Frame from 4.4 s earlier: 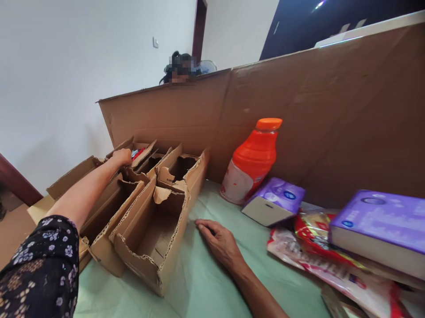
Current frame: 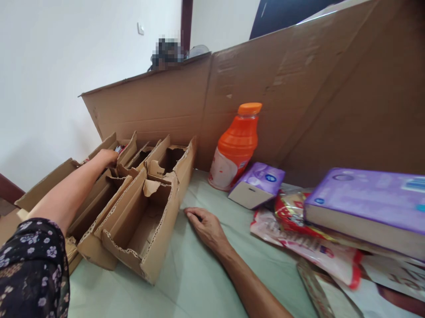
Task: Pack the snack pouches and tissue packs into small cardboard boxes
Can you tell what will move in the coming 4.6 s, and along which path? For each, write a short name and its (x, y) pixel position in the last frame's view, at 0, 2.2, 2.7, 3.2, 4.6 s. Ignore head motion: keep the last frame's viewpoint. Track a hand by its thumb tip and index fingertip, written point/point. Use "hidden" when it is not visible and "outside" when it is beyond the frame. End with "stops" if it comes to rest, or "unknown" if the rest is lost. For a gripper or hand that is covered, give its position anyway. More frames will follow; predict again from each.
small brown cardboard box: (120, 150) (116, 154) (113, 152) (114, 151) (121, 159)
red snack pouch: (120, 148) hidden hidden hidden (123, 159)
left hand: (120, 165)/(119, 161) (116, 167)/(112, 165) (114, 161)/(111, 156) (116, 159)/(112, 154) (121, 171)/(119, 166)

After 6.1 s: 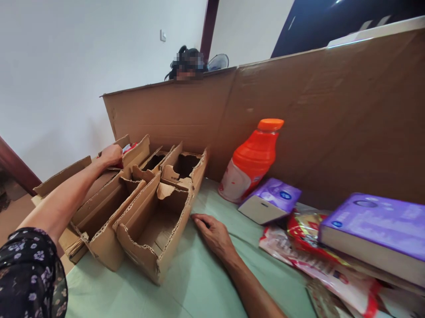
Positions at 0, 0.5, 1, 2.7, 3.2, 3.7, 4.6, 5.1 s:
small brown cardboard box: (131, 155) (133, 155) (129, 159) (163, 154) (128, 157) (126, 159) (132, 150) (127, 150)
left hand: (125, 160)/(121, 156) (125, 156)/(121, 153) (120, 146)/(115, 145) (304, 168)/(287, 173) (127, 175)/(128, 162) (136, 187)/(133, 181) (135, 166)/(133, 160) (133, 166)/(130, 160)
right hand: (195, 219)/(189, 219) (195, 219)/(187, 219) (194, 219)/(187, 218) (182, 207)/(184, 204) (193, 218)/(185, 218) stops

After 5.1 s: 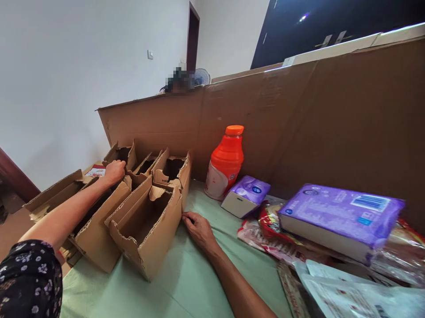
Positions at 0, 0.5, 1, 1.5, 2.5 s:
small brown cardboard box: (122, 157) (127, 155) (128, 155) (127, 156) (132, 155)
left hand: (128, 171)/(125, 166) (126, 171)/(124, 167) (126, 169)/(124, 165) (128, 167)/(126, 163) (117, 310)/(111, 277)
right hand: (183, 217)/(177, 217) (183, 217)/(177, 217) (183, 217)/(177, 218) (183, 217)/(177, 218) (181, 216)/(184, 227)

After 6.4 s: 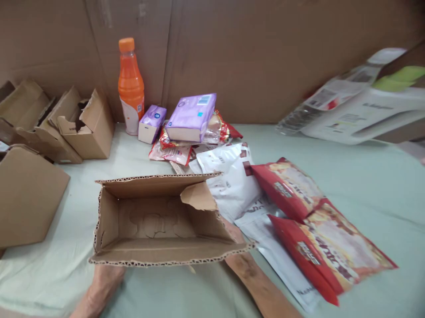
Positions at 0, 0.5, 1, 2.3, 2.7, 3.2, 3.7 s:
open cardboard box with torn flap: (157, 214) (144, 208) (148, 207) (153, 214) stops
red snack pouch: (287, 187) (287, 187) (287, 187) (312, 238) (252, 271) (222, 253) (221, 305)

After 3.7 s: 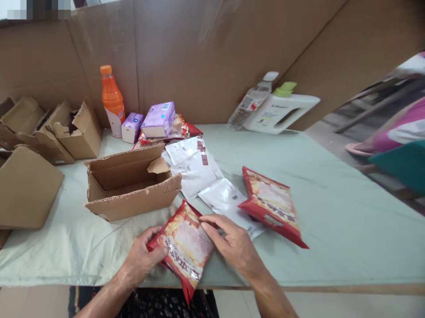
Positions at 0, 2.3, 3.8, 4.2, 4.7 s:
open cardboard box with torn flap: (133, 184) (133, 184) (140, 188) stops
red snack pouch: (185, 247) (196, 119) (132, 193) stops
left hand: (171, 248)/(167, 231) (98, 219)/(86, 197) (115, 216)/(106, 179) stops
right hand: (204, 223)/(198, 221) (171, 159)/(188, 155) (140, 188)/(140, 189) (141, 184)/(144, 184) (140, 182)/(142, 182)

